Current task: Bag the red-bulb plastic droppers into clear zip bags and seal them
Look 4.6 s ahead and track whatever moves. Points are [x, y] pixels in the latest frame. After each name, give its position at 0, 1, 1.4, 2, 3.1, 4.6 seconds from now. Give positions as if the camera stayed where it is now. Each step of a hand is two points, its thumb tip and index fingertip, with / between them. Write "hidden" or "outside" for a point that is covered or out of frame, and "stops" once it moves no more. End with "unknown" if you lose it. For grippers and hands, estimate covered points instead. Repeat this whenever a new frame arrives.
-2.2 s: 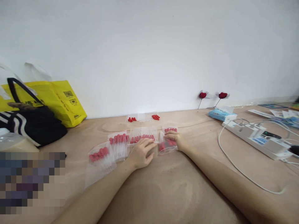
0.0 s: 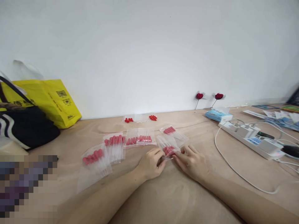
clear zip bag of red-bulb droppers: [169, 148] [167, 146] [167, 143] [167, 142] stops
left hand: [165, 161]/[165, 161] [164, 155]/[165, 160] [164, 154]/[166, 158] [163, 154]/[167, 158] [158, 152]/[160, 153] [156, 151]/[158, 153]
right hand: [176, 156]/[174, 155] [173, 151]/[172, 152] [175, 148]/[171, 149] [172, 148]/[171, 149] [178, 151]/[176, 150] [176, 149]/[174, 150]

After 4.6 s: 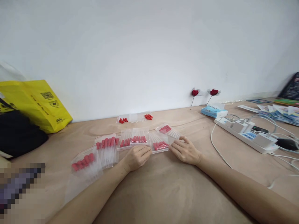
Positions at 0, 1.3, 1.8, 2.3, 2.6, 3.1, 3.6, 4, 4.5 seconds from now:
clear zip bag of red-bulb droppers: [160, 142] [149, 135] stops
clear zip bag of red-bulb droppers: [168, 133] [171, 134] [178, 134] [165, 130] [168, 142] [166, 142] stops
left hand: [151, 153]/[153, 155] [146, 159]/[150, 157] [149, 152]/[152, 149] [156, 140]/[157, 130] [162, 150]/[164, 150] [159, 150]/[159, 152] [157, 149]/[158, 151] [163, 148]/[164, 149] [166, 151]/[166, 152]
right hand: [172, 149]/[170, 150] [163, 127]/[168, 127] [174, 119]/[180, 121] [176, 130]/[177, 132] [179, 149]/[179, 151] [177, 150]/[177, 151] [177, 148]/[175, 149] [174, 149]/[173, 150] [173, 151]/[171, 152]

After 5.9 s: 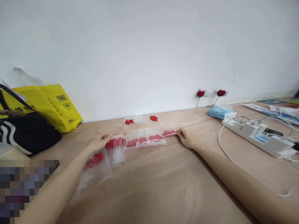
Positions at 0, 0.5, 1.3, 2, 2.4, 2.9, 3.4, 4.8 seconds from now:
clear zip bag of red-bulb droppers: [116, 150] [114, 148] [148, 129] [170, 147] [169, 144] [170, 145] [170, 145] [169, 143]
left hand: [113, 136]/[110, 138] [113, 132]/[109, 134] [141, 116]/[139, 117] [163, 155]/[166, 156] [163, 151]/[165, 154] [162, 153]/[164, 155] [160, 154]/[164, 153] [161, 150]/[163, 151]
right hand: [178, 134]/[179, 136] [171, 141]/[169, 136] [163, 147]/[163, 137] [170, 146]/[168, 142] [181, 154]/[176, 152] [182, 156]/[177, 156] [182, 154]/[179, 155] [182, 149]/[180, 152]

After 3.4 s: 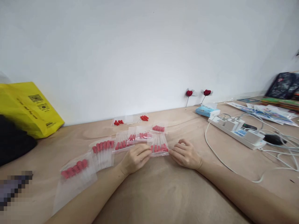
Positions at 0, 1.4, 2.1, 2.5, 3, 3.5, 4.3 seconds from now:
clear zip bag of red-bulb droppers: [159, 145] [159, 143] [158, 143] [159, 143] [159, 144] [159, 148] [157, 131]
left hand: [150, 155]/[154, 154] [150, 151]/[153, 151] [152, 152]/[153, 154] [154, 153]/[155, 155] [151, 154]/[153, 156] [153, 161]/[155, 159] [100, 142]/[95, 146]
right hand: [171, 153]/[169, 154] [172, 149]/[170, 151] [159, 152]/[159, 153] [159, 152]/[160, 154] [174, 150]/[172, 151] [167, 155]/[160, 148] [165, 139]/[160, 131]

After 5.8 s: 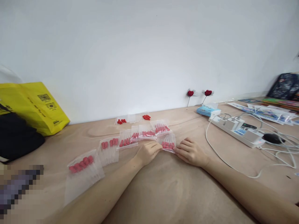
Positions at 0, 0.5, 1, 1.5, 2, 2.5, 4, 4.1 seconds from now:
clear zip bag of red-bulb droppers: [167, 142] [166, 142] [165, 142] [165, 141] [164, 142] [162, 146] [158, 132] [156, 131]
clear zip bag of red-bulb droppers: [109, 151] [109, 151] [109, 151] [109, 151] [109, 151] [109, 151] [106, 146] [108, 141]
left hand: [162, 149]/[164, 150] [158, 149]/[157, 152] [166, 150]/[166, 151] [166, 150]/[164, 152] [154, 149]/[154, 150] [153, 154]/[154, 156] [101, 130]/[96, 133] [101, 125]/[95, 126]
right hand: [177, 152]/[174, 152] [176, 152]/[174, 152] [171, 151]/[171, 153] [171, 151]/[169, 152] [175, 151]/[173, 153] [170, 153]/[167, 148] [165, 140]/[162, 139] [165, 144]/[161, 143]

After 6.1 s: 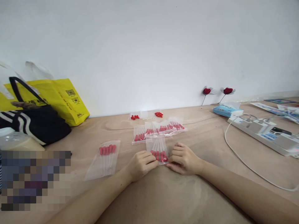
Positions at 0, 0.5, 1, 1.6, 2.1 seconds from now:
right hand: [168, 164]/[170, 164] [167, 166]/[167, 163] [170, 175]/[164, 162] [169, 172]/[169, 167] [170, 166]/[169, 168]

